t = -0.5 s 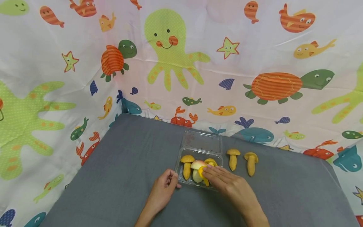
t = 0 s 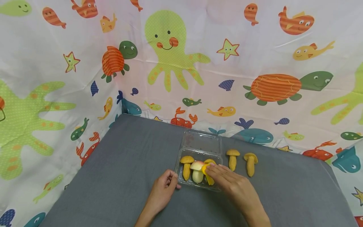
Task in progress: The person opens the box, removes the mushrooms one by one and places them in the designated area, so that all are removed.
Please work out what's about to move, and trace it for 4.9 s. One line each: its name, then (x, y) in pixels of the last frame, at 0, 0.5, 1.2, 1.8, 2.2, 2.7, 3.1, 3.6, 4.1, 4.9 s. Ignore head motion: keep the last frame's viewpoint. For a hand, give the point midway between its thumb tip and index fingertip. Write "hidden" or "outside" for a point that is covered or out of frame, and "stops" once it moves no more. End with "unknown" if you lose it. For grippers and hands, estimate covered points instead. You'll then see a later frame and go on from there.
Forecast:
small bright yellow chanterelle mushroom: (208, 175) (212, 171) (221, 171) (230, 168) (236, 168) (246, 168) (254, 169) (258, 169) (261, 170) (264, 169)
right hand: (211, 175) (217, 173) (225, 171) (233, 168) (239, 167) (250, 166) (259, 167) (262, 167) (265, 167) (266, 166)

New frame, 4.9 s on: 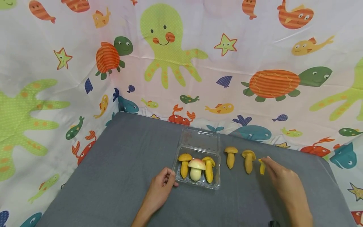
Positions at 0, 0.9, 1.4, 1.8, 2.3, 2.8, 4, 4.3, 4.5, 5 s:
right hand: (264, 163) (263, 162) (262, 162) (265, 162) (260, 161) (251, 154) (225, 152) (218, 158) (214, 159) (205, 163)

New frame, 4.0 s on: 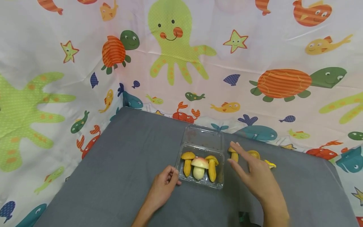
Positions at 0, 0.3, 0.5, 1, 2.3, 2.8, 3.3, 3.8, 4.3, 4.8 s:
right hand: (231, 152) (223, 157) (219, 159) (209, 162) (200, 162) (200, 162) (199, 162) (201, 162) (202, 160) (206, 159)

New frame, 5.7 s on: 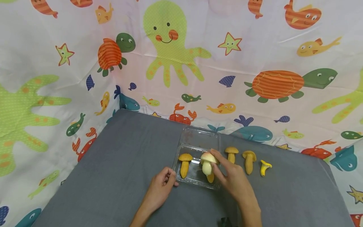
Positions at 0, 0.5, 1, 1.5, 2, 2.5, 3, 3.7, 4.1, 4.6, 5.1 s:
white mushroom with reddish cap: (208, 163) (216, 163) (226, 165) (233, 169) (235, 174) (233, 178) (233, 179) (233, 183) stops
right hand: (213, 158) (222, 158) (233, 160) (240, 163) (240, 168) (236, 172) (235, 172) (234, 176) (234, 176) (236, 176) (232, 168)

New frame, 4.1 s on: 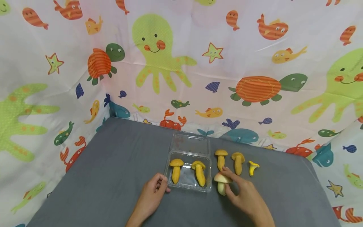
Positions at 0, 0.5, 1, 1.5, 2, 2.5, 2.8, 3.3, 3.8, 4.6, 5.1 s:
right hand: (224, 177) (225, 177) (221, 169) (212, 165) (197, 163) (185, 162) (182, 163) (179, 163) stops

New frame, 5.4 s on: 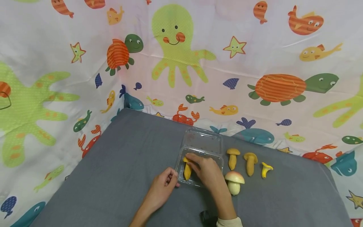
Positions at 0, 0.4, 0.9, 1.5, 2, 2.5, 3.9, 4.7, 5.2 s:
ochre mushroom with long stem: (188, 168) (188, 168) (189, 167) (189, 166) (191, 165) (195, 162) (211, 159) (220, 163) (227, 164)
right hand: (188, 159) (188, 158) (189, 159) (189, 158) (191, 157) (196, 154) (215, 152) (225, 154) (232, 156)

